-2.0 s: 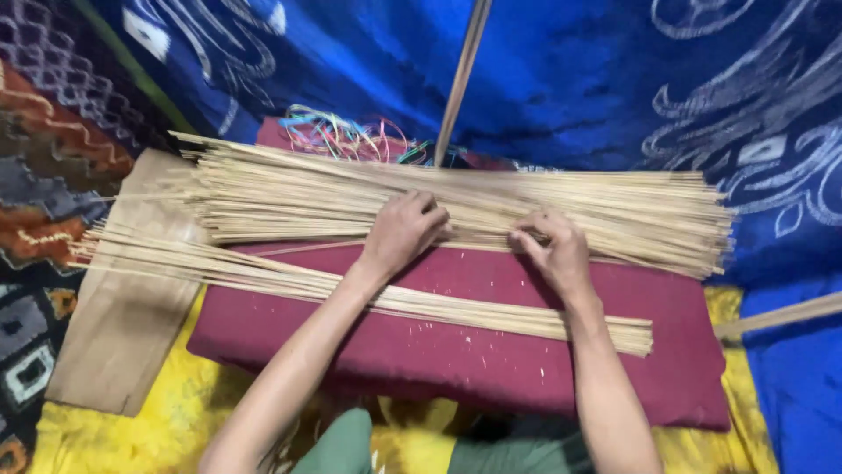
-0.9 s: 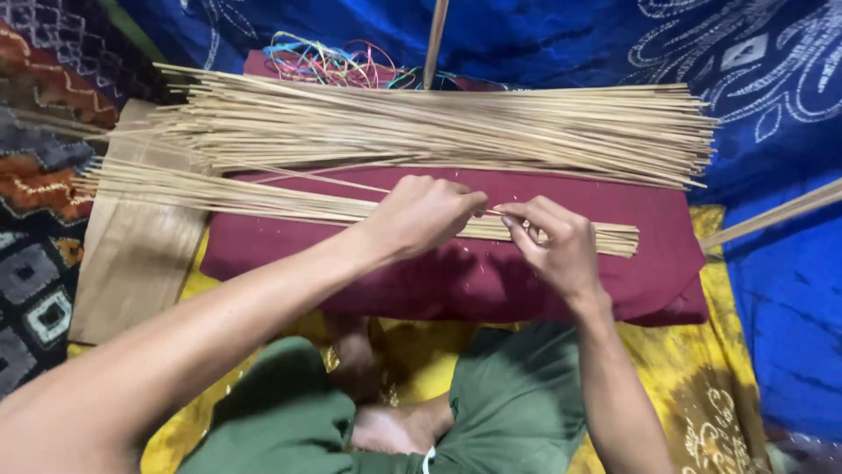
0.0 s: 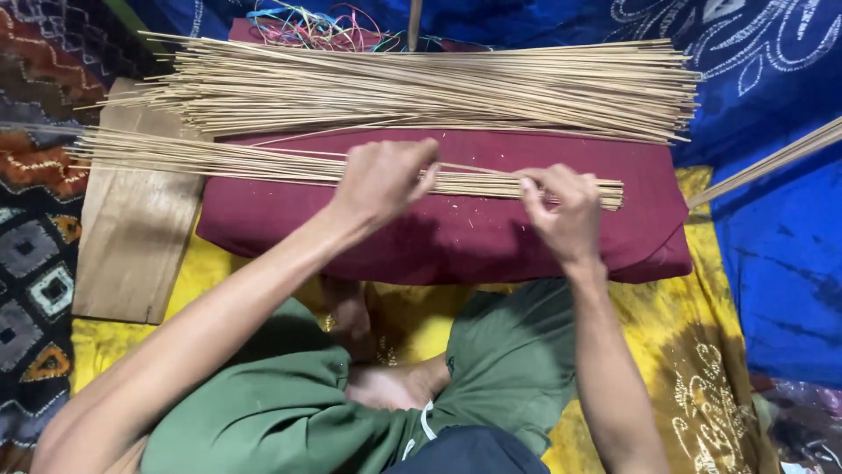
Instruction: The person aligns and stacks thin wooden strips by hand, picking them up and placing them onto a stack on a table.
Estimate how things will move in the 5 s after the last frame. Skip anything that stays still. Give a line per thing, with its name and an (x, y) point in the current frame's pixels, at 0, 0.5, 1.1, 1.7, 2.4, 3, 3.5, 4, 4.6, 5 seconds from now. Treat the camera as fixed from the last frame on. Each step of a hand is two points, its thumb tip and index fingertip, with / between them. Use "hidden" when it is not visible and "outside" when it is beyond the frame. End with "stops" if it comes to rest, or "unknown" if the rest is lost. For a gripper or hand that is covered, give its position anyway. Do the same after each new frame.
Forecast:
thin wooden strip: (263, 147) (263, 145) (247, 118) (303, 138) (366, 140) (395, 145) (442, 156) (440, 157) (502, 166) (535, 178)
left hand: (431, 168)/(422, 164) (423, 162)/(418, 158) (442, 166)/(434, 161) (411, 149)/(407, 146) (428, 154)/(426, 148) (424, 151)/(420, 146) (410, 156)/(407, 153) (387, 156)/(382, 154) (400, 162)/(393, 158) (406, 168)/(399, 161)
right hand: (524, 183)/(517, 179) (544, 182)/(532, 170) (489, 187)/(484, 177) (530, 163)/(522, 153) (487, 163)/(479, 152) (475, 166)/(468, 153) (455, 163)/(451, 157) (468, 166)/(461, 152) (445, 170)/(442, 159) (458, 172)/(455, 169)

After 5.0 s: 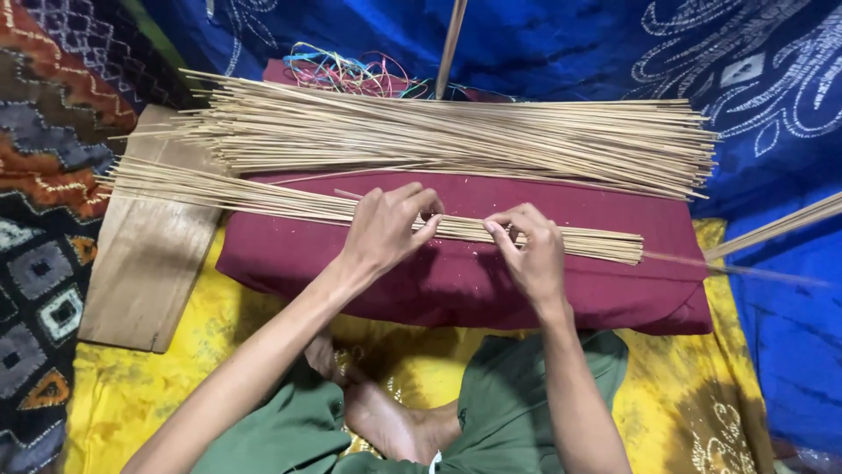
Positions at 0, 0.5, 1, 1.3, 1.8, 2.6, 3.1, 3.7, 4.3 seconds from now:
thin wooden strip: (566, 238) (594, 220) (577, 225) (570, 218) (499, 204) (439, 205) (376, 179) (356, 197) hidden
left hand: (436, 219)/(430, 212) (430, 234)/(428, 227) (453, 198)/(450, 198) (475, 206)/(473, 208) (453, 202)/(459, 193) (417, 207)/(424, 202) (441, 197)/(447, 186) (425, 208)/(425, 202) (415, 139)/(425, 127)
right hand: (487, 226)/(485, 223) (493, 224)/(490, 221) (514, 220)/(516, 214) (518, 211)/(517, 217) (476, 206)/(471, 199) (510, 215)/(505, 208) (514, 215)/(507, 204) (547, 225)/(542, 218) (516, 151)/(512, 135)

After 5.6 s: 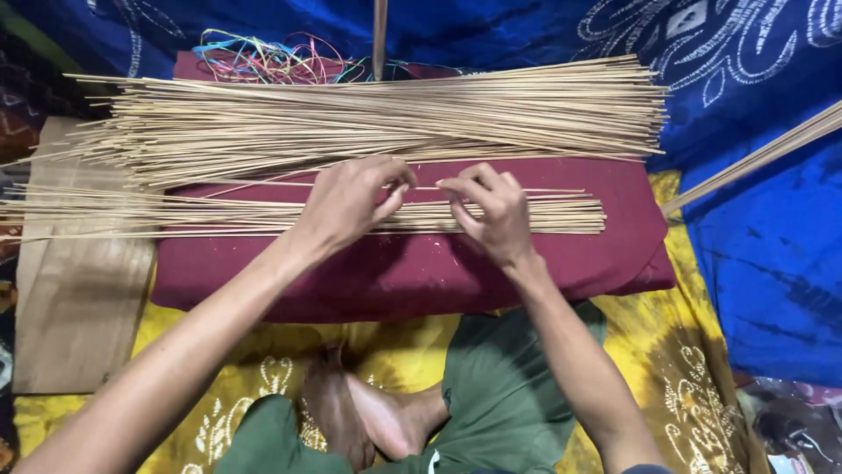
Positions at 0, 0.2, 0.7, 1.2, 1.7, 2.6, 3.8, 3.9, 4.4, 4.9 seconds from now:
thin wooden strip: (279, 184) (268, 175) (259, 167) (258, 172) (368, 165) (464, 189) (378, 182) (343, 180) (278, 170) (267, 172)
left hand: (400, 191)/(406, 185) (353, 172)/(357, 168) (397, 185)/(399, 179) (395, 187)/(393, 179) (370, 167)/(368, 161) (409, 191)/(411, 180) (404, 189)/(403, 176) (407, 186)/(405, 179) (384, 175)/(380, 169) (395, 187)/(393, 178)
right hand: (453, 196)/(442, 186) (499, 183)/(489, 173) (481, 197)/(471, 188) (468, 197)/(459, 190) (507, 186)/(499, 174) (461, 197)/(448, 187) (463, 198)/(450, 182) (463, 195)/(451, 182) (485, 189)/(476, 179) (472, 199)/(459, 183)

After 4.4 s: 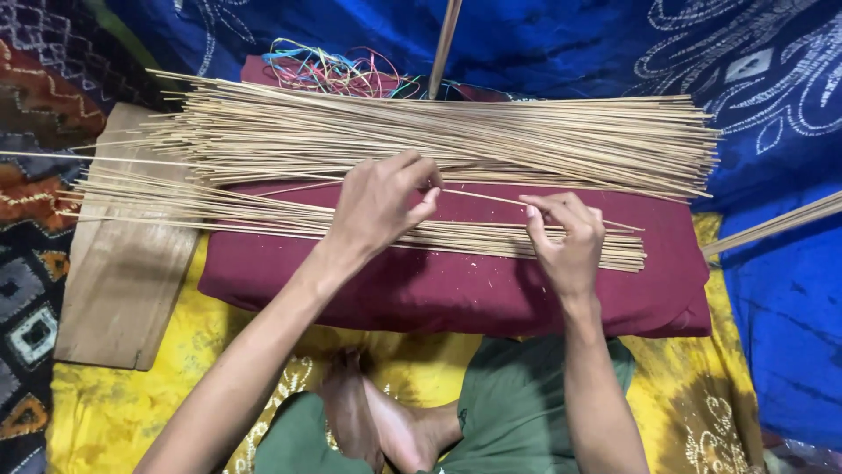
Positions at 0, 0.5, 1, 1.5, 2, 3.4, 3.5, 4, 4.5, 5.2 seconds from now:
thin wooden strip: (331, 175) (320, 176) (321, 183) (315, 188) (315, 175) (424, 188) (434, 185) (435, 207) (489, 208) (501, 216)
left hand: (432, 190)/(429, 184) (441, 202)/(440, 193) (447, 208)/(445, 201) (450, 208)/(449, 199) (443, 203)/(444, 182) (426, 193)/(426, 182) (419, 190)/(419, 181) (453, 214)/(452, 202) (427, 202)/(423, 198) (435, 212)/(440, 199)
right hand: (529, 213)/(522, 202) (515, 221)/(504, 205) (512, 221)/(500, 211) (518, 224)/(505, 213) (527, 220)/(517, 210) (517, 216)/(507, 201) (525, 214)/(516, 199) (483, 221)/(474, 215) (503, 220)/(493, 211) (497, 222)/(488, 214)

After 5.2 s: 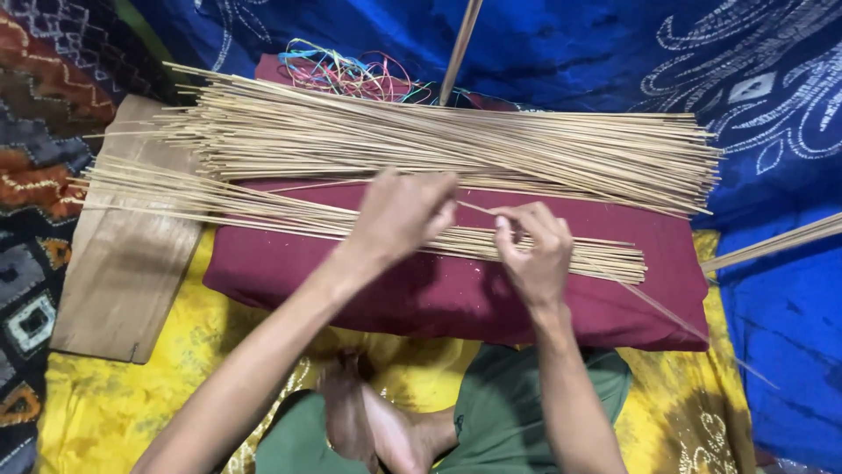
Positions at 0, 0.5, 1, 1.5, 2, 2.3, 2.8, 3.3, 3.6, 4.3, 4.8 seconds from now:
thin wooden strip: (507, 217) (462, 197) (376, 187) (347, 195) (354, 217) (349, 218) hidden hidden hidden hidden hidden
thin wooden strip: hidden hidden hidden hidden hidden hidden hidden (442, 118) (444, 101) (379, 92) (356, 102)
left hand: (440, 211)/(447, 198) (414, 199)/(419, 178) (387, 192)/(382, 189) (417, 218)/(412, 210) (414, 228)/(413, 212) (430, 240)/(430, 221) (425, 195)/(421, 179) (392, 133)/(399, 112) (405, 107)/(405, 97) (435, 99)/(422, 93) (437, 111)/(434, 103)
right hand: (502, 224)/(494, 215) (527, 222)/(514, 213) (527, 234)/(518, 224) (507, 239)/(501, 233) (507, 245)/(500, 235) (496, 254)/(505, 230) (518, 212)/(516, 202) (510, 148)/(502, 134) (511, 128)/(509, 122) (502, 124)/(501, 120) (545, 141)/(530, 128)

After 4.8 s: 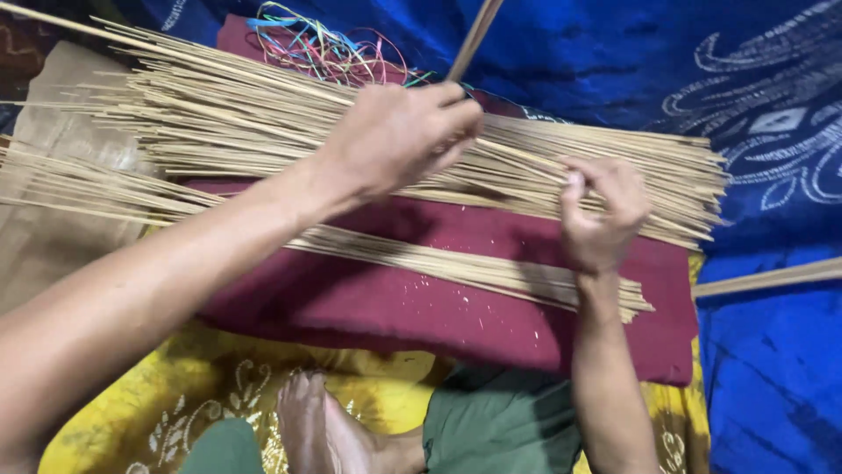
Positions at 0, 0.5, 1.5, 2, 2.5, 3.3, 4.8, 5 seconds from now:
thin wooden strip: (362, 105) (378, 184) (390, 233) (391, 233) (382, 230) (392, 243) (359, 229) (360, 232)
left hand: (461, 131)/(459, 123) (474, 218)/(473, 207) (445, 250)/(444, 242) (408, 247)/(410, 237) (421, 248)/(420, 240) (395, 255)/(400, 248) (427, 251)/(426, 249) (441, 257)/(436, 253)
right hand: (576, 177)/(562, 160) (592, 252)/(584, 239) (554, 292)/(553, 284) (551, 284)/(549, 277) (557, 276)/(555, 278) (567, 280)/(565, 287) (506, 266)/(499, 256) (483, 267)/(478, 256)

